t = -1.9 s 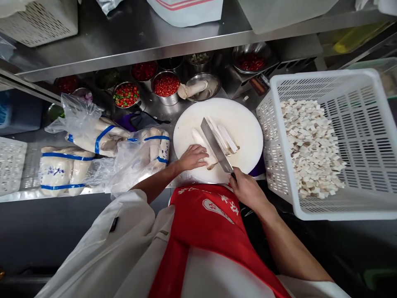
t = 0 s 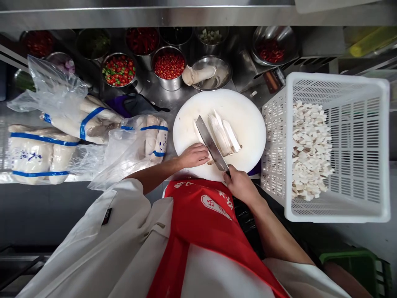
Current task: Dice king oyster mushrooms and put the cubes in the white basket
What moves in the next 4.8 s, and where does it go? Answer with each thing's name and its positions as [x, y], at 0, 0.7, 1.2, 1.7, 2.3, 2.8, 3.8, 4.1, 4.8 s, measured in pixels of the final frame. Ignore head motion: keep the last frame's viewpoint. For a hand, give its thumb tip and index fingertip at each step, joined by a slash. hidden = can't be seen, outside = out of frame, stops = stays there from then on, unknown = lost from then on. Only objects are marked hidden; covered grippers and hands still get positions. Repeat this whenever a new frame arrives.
steel cleaver with black handle: [212, 146] [207, 135] [244, 112] [265, 167] [259, 156] [258, 138] [233, 133] [226, 131] [225, 131]
bunch of king oyster mushroom strips: [225, 134] [225, 134] [213, 140] [225, 142] [236, 136] [240, 132] [214, 136] stops
left hand: [209, 157]/[207, 158] [200, 135]/[201, 134] [203, 153]/[215, 142] [213, 147]/[237, 140] [226, 150]/[252, 136] [239, 146]/[247, 117] [219, 140]/[212, 122] [219, 140]/[213, 123] [214, 142]/[209, 125]
right hand: [223, 173]/[223, 173] [216, 163]/[217, 162] [237, 159]/[238, 160] [254, 195]/[251, 197] [251, 184]/[248, 180] [257, 167]/[253, 157] [246, 166]/[239, 157] [238, 160]/[234, 155] [235, 159]/[232, 157]

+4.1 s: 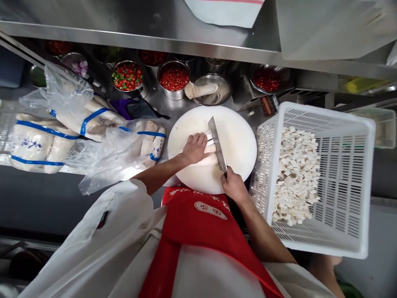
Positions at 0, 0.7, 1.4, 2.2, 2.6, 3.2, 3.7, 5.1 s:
steel cleaver with black handle: [218, 146] [217, 146] [217, 144] [208, 149] [209, 149] [203, 147] [208, 147] [194, 149]
bunch of king oyster mushroom strips: [206, 150] [205, 150] [203, 149] [197, 150] [195, 152] [192, 155] [190, 155] [184, 158]
left hand: [210, 153]/[207, 136] [206, 154]/[203, 138] [203, 157]/[198, 138] [197, 156]/[195, 143] [194, 158]/[196, 150] [193, 141]/[195, 137] [191, 148]/[191, 147] [185, 157]/[186, 154]
right hand: [225, 175]/[223, 170] [223, 174]/[221, 171] [221, 174]/[220, 171] [216, 178]/[215, 175] [215, 180]/[215, 176] [210, 174]/[210, 173] [212, 183]/[213, 178] [201, 176]/[200, 173]

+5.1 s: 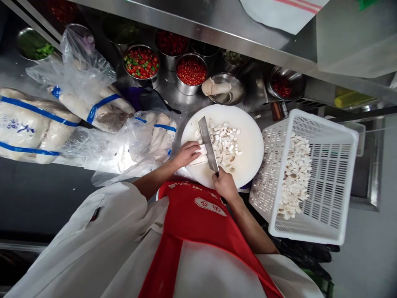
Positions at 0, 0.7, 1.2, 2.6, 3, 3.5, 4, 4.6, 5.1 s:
steel cleaver with black handle: [208, 146] [211, 144] [210, 146] [201, 151] [200, 149] [201, 150] [242, 150] [237, 173] [260, 188]
bunch of king oyster mushroom strips: [198, 155] [197, 156] [196, 158] [192, 158] [191, 162] hidden hidden hidden hidden
pile of diced mushroom cubes: [225, 142] [225, 142] [225, 142] [225, 142] [225, 142] [225, 142] [234, 151] [228, 145] [221, 137]
left hand: [200, 153]/[201, 151] [197, 158]/[198, 155] [195, 158]/[196, 157] [189, 168]/[192, 167] [188, 167]/[190, 166] [192, 164]/[193, 164] [214, 139]/[211, 132] [241, 149]/[240, 133] [207, 120]/[204, 111]
right hand: [215, 173]/[213, 170] [215, 175]/[214, 172] [214, 177]/[212, 173] [207, 184]/[204, 179] [202, 180]/[200, 175] [203, 178]/[201, 178] [232, 195]/[239, 170] [244, 211]/[235, 190] [250, 229]/[248, 215]

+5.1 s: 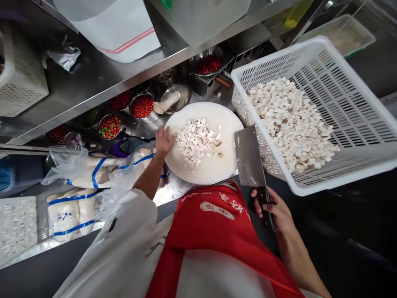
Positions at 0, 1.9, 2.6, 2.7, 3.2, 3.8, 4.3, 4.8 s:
steel cleaver with black handle: [249, 159] [355, 115] [236, 144] [234, 145] [231, 151] [232, 158] [233, 140] [222, 129]
pile of diced mushroom cubes: [197, 142] [197, 142] [197, 142] [197, 142] [197, 142] [197, 142] [199, 125] [193, 139]
left hand: [174, 132]/[168, 127] [283, 122]/[279, 117] [215, 149]/[213, 146] [218, 148]/[215, 146] [212, 145]/[212, 145] [211, 146]/[212, 144] [195, 121]/[209, 124] [215, 143]/[205, 140]
right hand: [262, 206]/[255, 192] [333, 165]/[335, 161] [266, 176]/[252, 164] [264, 177]/[250, 164] [259, 179]/[244, 165] [258, 184]/[243, 170] [261, 172]/[260, 169] [240, 163]/[241, 160]

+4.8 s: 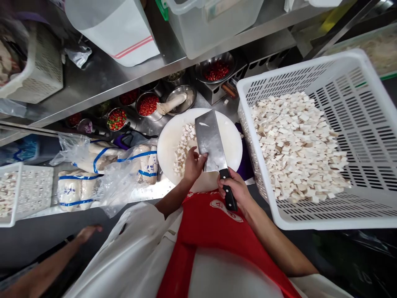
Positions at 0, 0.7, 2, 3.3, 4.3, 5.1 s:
steel cleaver with black handle: [212, 143] [223, 146] [224, 153] outside [238, 182] [199, 172]
pile of diced mushroom cubes: [185, 146] [185, 146] [194, 154] [298, 139] hidden hidden
left hand: [205, 154]/[197, 148] [206, 146]/[205, 150] [206, 146]/[207, 137] [303, 141]/[307, 134] [187, 159]/[192, 151] [198, 161]/[197, 145]
right hand: [221, 181]/[224, 178] [232, 186]/[229, 180] [226, 182]/[229, 181] [361, 167]/[379, 170] [239, 210]/[244, 218] [194, 194]/[200, 198]

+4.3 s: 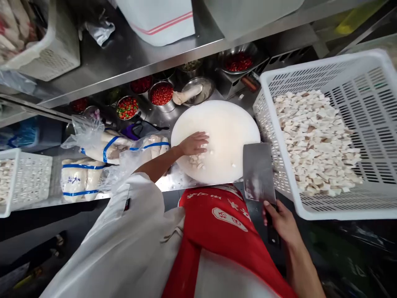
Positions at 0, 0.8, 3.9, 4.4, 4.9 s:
steel cleaver with black handle: [259, 174] [218, 163] [237, 143] [247, 135] [213, 135]
whole king oyster mushroom: [187, 94] [187, 94] [193, 89] [208, 133] [204, 138]
left hand: [204, 151]/[208, 143] [215, 153]/[214, 137] [193, 99]/[190, 93] [201, 143]/[197, 134] [203, 148]/[196, 145]
right hand: [262, 201]/[266, 210] [213, 185]/[218, 189] [238, 176]/[239, 179] [249, 165]/[248, 166] [230, 166]/[225, 157]

